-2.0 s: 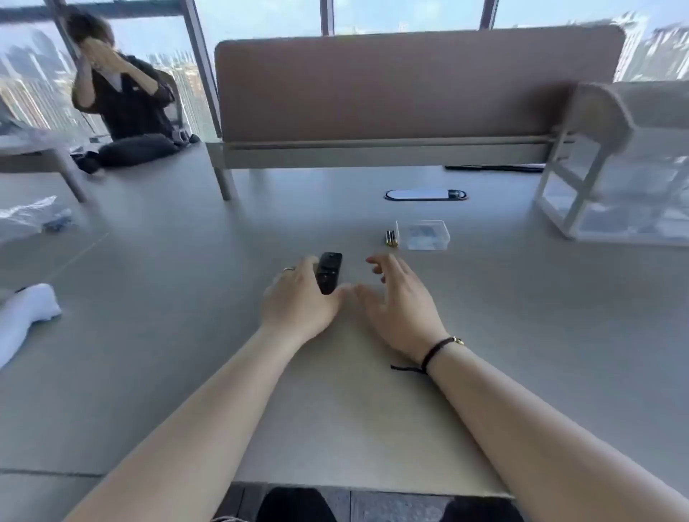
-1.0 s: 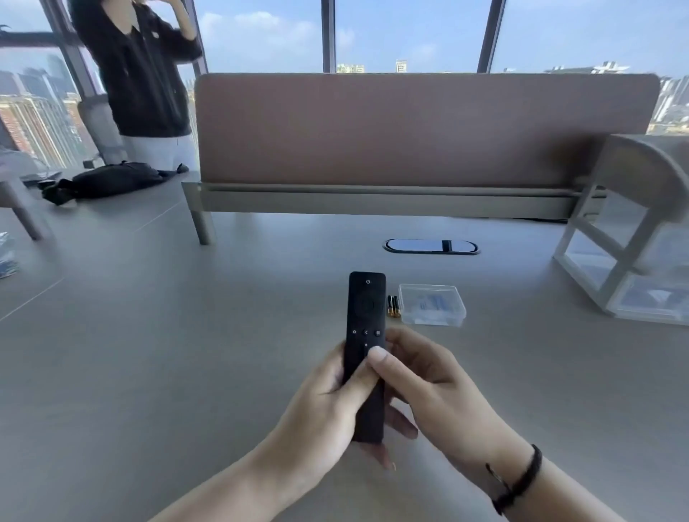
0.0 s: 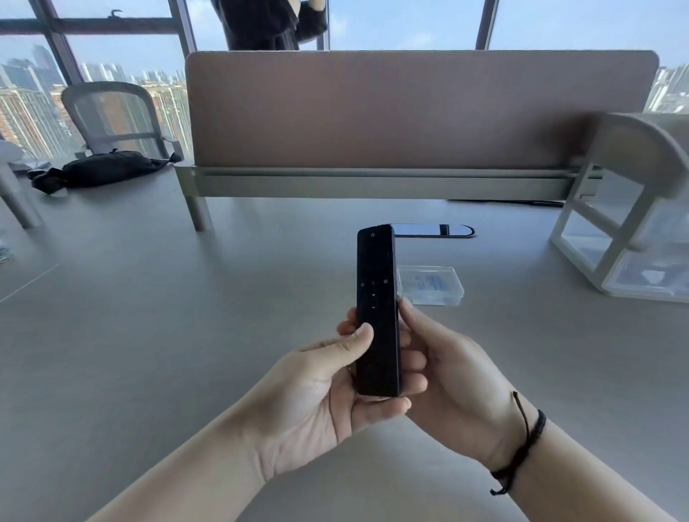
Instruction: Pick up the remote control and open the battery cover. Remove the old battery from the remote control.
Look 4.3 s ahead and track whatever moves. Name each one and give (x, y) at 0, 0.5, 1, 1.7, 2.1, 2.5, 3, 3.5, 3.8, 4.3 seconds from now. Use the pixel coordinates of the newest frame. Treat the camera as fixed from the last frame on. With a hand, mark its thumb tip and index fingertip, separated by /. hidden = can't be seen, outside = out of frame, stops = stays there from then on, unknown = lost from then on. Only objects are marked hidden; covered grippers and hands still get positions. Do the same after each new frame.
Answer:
black remote control: (378, 311) (353, 322) (354, 324) (325, 305) (327, 302) (273, 293) (328, 307) (345, 319) (351, 327) (348, 320)
black battery cover: hidden (353, 375) (359, 378) (348, 351) (368, 342) (361, 357) hidden hidden hidden hidden
black and purple battery: hidden hidden hidden hidden hidden (299, 321) (324, 351) (338, 357) hidden hidden
black and purple battery: hidden hidden hidden hidden hidden (308, 314) (337, 350) (349, 357) hidden hidden
left hand: (377, 328)/(419, 349) (340, 302)/(396, 367) (357, 318)/(375, 365) (338, 305)/(367, 316) (351, 311)/(360, 306) (285, 289)/(311, 295) (301, 287)/(364, 329) (331, 300)/(373, 365) (343, 311)/(377, 365) (340, 306)/(379, 358)
right hand: (391, 300)/(346, 323) (369, 327)/(348, 315) (369, 328)/(353, 364) (338, 376)/(344, 316) (336, 366)/(362, 349) (336, 366)/(368, 361) (361, 337)/(367, 318) (342, 377)/(336, 352) (346, 361)/(347, 359) (349, 358)/(360, 355)

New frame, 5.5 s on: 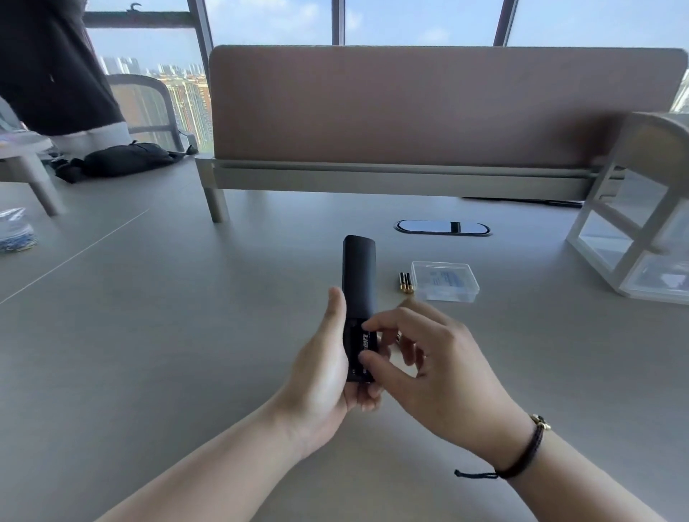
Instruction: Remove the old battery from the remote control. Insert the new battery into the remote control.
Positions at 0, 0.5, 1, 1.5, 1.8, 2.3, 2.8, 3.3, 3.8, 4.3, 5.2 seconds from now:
black remote control: (361, 308) (368, 319) (374, 321) (368, 319) (354, 318) (350, 310) (349, 308) (334, 302) (330, 299) (336, 300) (330, 297)
black and purple battery: (366, 341) (372, 356) (371, 363) (366, 354) (359, 343) (358, 346) (378, 328) (401, 324) (387, 333) stops
left hand: (342, 287)/(391, 342) (354, 295)/(396, 357) (357, 300)/(394, 372) (349, 299)/(382, 360) (342, 297)/(384, 348) (344, 290)/(376, 333) (344, 289)/(387, 329) (339, 286)/(361, 317) (330, 286)/(360, 309) (323, 280)/(367, 328) (316, 277)/(360, 320)
right hand: (367, 354)/(364, 330) (372, 377)/(371, 348) (370, 384)/(368, 370) (377, 382)/(385, 391) (377, 378)/(376, 384) (357, 372)/(356, 352) (385, 342)/(370, 320) (401, 329)/(402, 318) (405, 320)/(400, 315) (384, 288)/(378, 270) (411, 280)/(400, 276)

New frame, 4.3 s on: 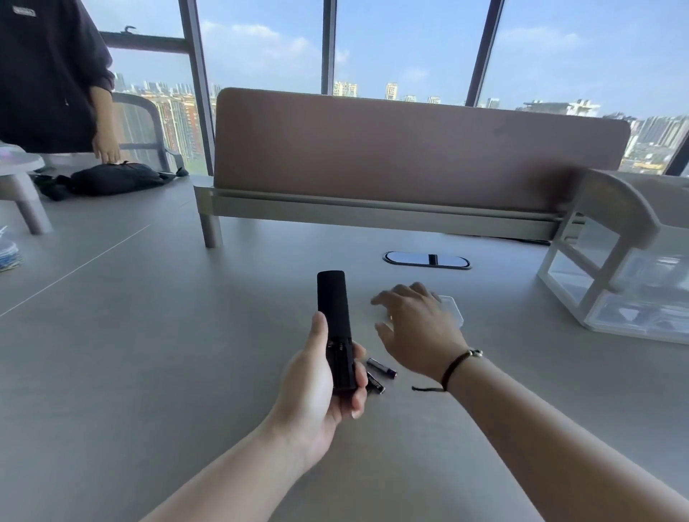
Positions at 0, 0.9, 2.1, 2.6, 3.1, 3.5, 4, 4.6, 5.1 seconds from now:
black remote control: (337, 332) (332, 329) (332, 328) (330, 326) (343, 327) (343, 335) (357, 333) stops
black and gold battery: hidden hidden (363, 331) (382, 332) (403, 356) (401, 349) (406, 347) (374, 371) (379, 362)
black and gold battery: hidden hidden (357, 329) (373, 332) (378, 351) (368, 351) (380, 355) hidden hidden
left hand: (326, 313)/(365, 359) (318, 309)/(359, 351) (316, 308)/(358, 352) (363, 324)/(367, 342) (380, 345)/(381, 366) (372, 352)/(377, 349) (368, 330)/(388, 363) (362, 327)/(391, 380) (357, 323)/(388, 377)
right hand: (378, 319)/(372, 302) (401, 311)/(390, 307) (372, 323)/(375, 322) (375, 359)/(375, 363) (385, 367)/(379, 363) (394, 343)/(384, 332) (399, 342)/(398, 332) (366, 388)/(371, 372) (365, 377)/(378, 359)

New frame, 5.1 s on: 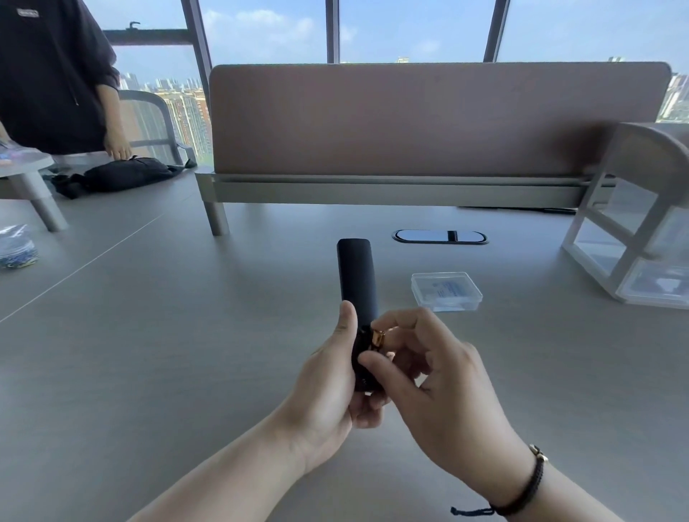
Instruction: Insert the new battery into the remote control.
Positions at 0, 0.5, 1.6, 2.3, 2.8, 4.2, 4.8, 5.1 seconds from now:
black and gold battery: (377, 341) (368, 352) (363, 362) (360, 353) (356, 353) (361, 356) stops
black and gold battery: hidden hidden (394, 346) (394, 344) (408, 314) (372, 363) (374, 353) (373, 354)
left hand: (356, 301)/(392, 357) (360, 303)/(402, 360) (387, 327)/(397, 351) (363, 305)/(400, 311) (362, 307)/(391, 337) (368, 309)/(398, 353) (379, 330)/(393, 351) (380, 322)/(391, 355)
right hand: (365, 357)/(377, 338) (354, 368)/(362, 344) (388, 328)/(394, 314) (401, 318)/(397, 345) (437, 316)/(416, 305) (371, 386)/(367, 370) (369, 378)/(367, 365) (364, 376)/(405, 370)

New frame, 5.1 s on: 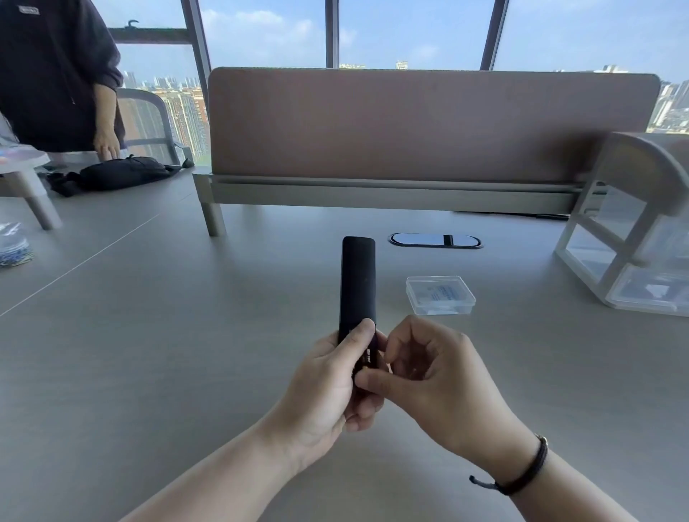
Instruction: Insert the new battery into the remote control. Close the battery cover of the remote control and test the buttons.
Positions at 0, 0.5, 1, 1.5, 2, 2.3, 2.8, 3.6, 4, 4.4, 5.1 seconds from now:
black remote control: (358, 314) (356, 318) (347, 305) (332, 298) (335, 298) (338, 302) (328, 298) (335, 303) (338, 311) (341, 307) (350, 311)
black battery cover: hidden hidden hidden hidden (365, 400) (364, 408) (368, 403) (349, 376) (346, 370) (349, 362) (353, 356)
black and gold battery: (353, 363) (352, 365) (343, 336) (328, 327) (333, 346) (332, 349) (332, 338) (336, 335) (335, 331) (339, 327) hidden
black and gold battery: (367, 356) (366, 355) (359, 353) (341, 336) (344, 341) (343, 345) (342, 338) (347, 333) (347, 329) (352, 325) hidden
left hand: (374, 325)/(384, 357) (372, 323)/(389, 355) (370, 319)/(376, 333) (347, 306)/(360, 316) (340, 299)/(362, 311) (342, 301)/(366, 317) (318, 296)/(360, 306) (325, 297)/(369, 305) (329, 295)/(368, 310) (333, 296)/(374, 311) (340, 300)/(385, 323)
right hand: (358, 378)/(398, 372) (359, 376)/(398, 361) (365, 350)/(399, 354) (329, 398)/(337, 391) (354, 410)/(342, 403) (369, 418)/(353, 388) (364, 412)/(367, 408) (346, 365)/(345, 398) (339, 369)/(344, 400) (344, 358)/(350, 402) (353, 346)/(364, 411)

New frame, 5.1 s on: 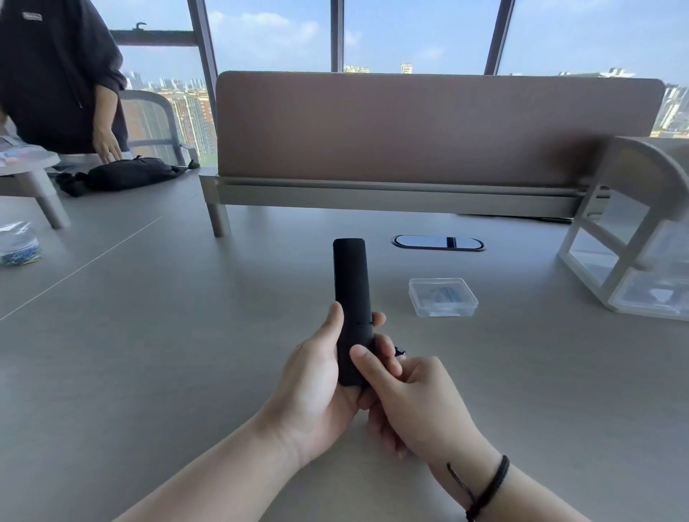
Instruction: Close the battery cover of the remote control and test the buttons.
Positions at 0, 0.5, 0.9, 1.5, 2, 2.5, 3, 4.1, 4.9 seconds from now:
black remote control: (353, 312) (350, 312) (356, 328) (354, 322) (360, 320) (358, 354) (357, 353) (361, 353) (369, 359)
left hand: (344, 301)/(387, 323) (341, 303)/(382, 323) (348, 312)/(387, 337) (344, 310)/(386, 331) (365, 313)/(382, 336) (372, 319)/(401, 347) (364, 339)/(394, 327) (375, 341)/(392, 346) (384, 362)/(401, 346)
right hand: (356, 346)/(366, 410) (340, 382)/(395, 386) (342, 403)/(339, 363) (342, 394)/(341, 351) (338, 403)/(363, 340) (394, 323)/(395, 342) (390, 324)/(383, 354) (382, 321)/(392, 375) (389, 321)/(398, 361)

